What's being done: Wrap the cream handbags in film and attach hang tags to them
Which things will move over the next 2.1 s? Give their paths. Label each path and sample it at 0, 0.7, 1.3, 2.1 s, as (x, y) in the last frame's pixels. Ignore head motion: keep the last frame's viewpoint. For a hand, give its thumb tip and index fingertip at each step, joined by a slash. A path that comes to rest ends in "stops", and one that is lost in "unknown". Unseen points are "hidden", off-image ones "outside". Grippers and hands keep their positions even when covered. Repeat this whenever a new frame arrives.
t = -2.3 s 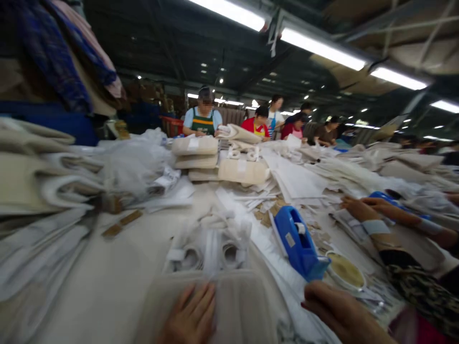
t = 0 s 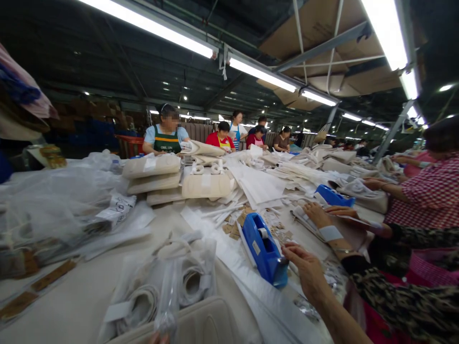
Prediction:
cream handbag with film-wrapped handles: (166, 313) (166, 313) outside (159, 335)
right hand: (283, 249)/(284, 256) (287, 298)/(292, 307) (174, 311)/(177, 316) (175, 288)/(171, 281)

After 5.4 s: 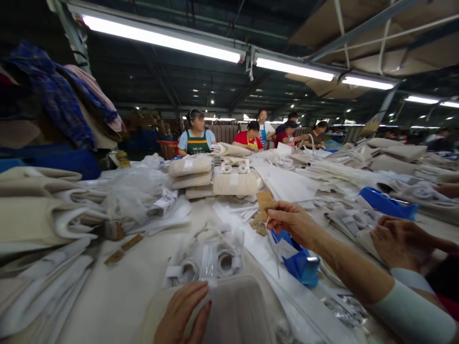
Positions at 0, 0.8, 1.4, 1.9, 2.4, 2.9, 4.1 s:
brown hang tag with white string: (266, 203) (244, 235) (242, 237) (254, 251) (253, 262) (252, 281) (273, 273)
left hand: (202, 309)/(208, 290) (233, 287)/(231, 284) (241, 276)/(242, 280) (223, 292)/(219, 295) (227, 300)/(219, 304) (231, 304)/(223, 310) (227, 334)/(233, 338)
right hand: (264, 212)/(267, 213) (243, 245)/(244, 246) (242, 247)/(243, 248) (251, 257)/(258, 260) (251, 265)/(244, 262) (255, 282)/(243, 282) (280, 273)/(280, 273)

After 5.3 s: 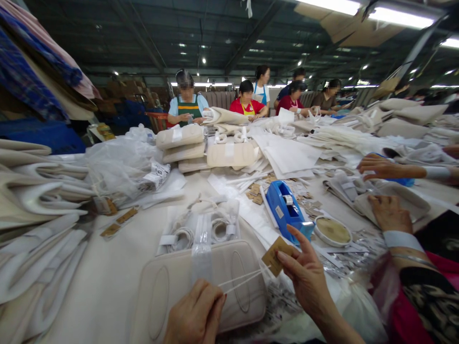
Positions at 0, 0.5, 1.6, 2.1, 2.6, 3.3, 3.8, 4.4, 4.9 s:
brown hang tag with white string: (277, 255) (288, 261) hidden hidden hidden hidden hidden hidden hidden
right hand: (279, 252)/(283, 234) (281, 264)/(279, 261) unknown

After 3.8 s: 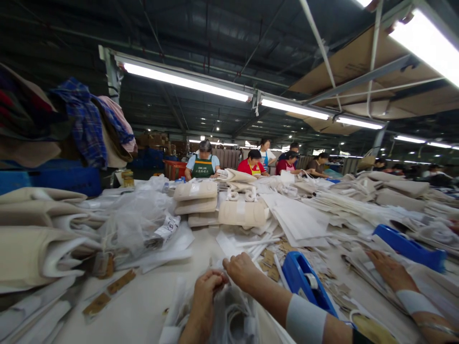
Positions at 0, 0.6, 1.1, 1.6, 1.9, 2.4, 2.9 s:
left hand: (221, 279)/(223, 281) (231, 282)/(229, 263) (232, 291)/(235, 267) (226, 281)/(228, 267) (219, 288)/(227, 273) (215, 286)/(220, 272) (206, 287)/(211, 276)
right hand: (233, 270)/(228, 267) (233, 267)/(228, 262) (234, 274)/(228, 268) (235, 281)/(224, 262) (225, 291)/(219, 270) (221, 288)/(218, 275) (238, 276)/(229, 261)

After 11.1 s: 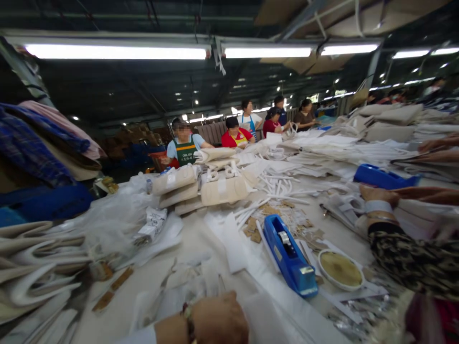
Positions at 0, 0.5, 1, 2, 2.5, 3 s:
cream handbag with film-wrapped handles: (188, 315) outside outside (183, 341) (179, 336) outside
white rectangular insert sheet: (264, 325) outside (227, 321) (231, 310) hidden hidden
left hand: (233, 341)/(227, 339) outside outside unknown
right hand: (297, 294)/(294, 297) outside (235, 342)/(241, 333) (233, 308)/(236, 310) (227, 305)/(232, 304) (236, 299)/(238, 307)

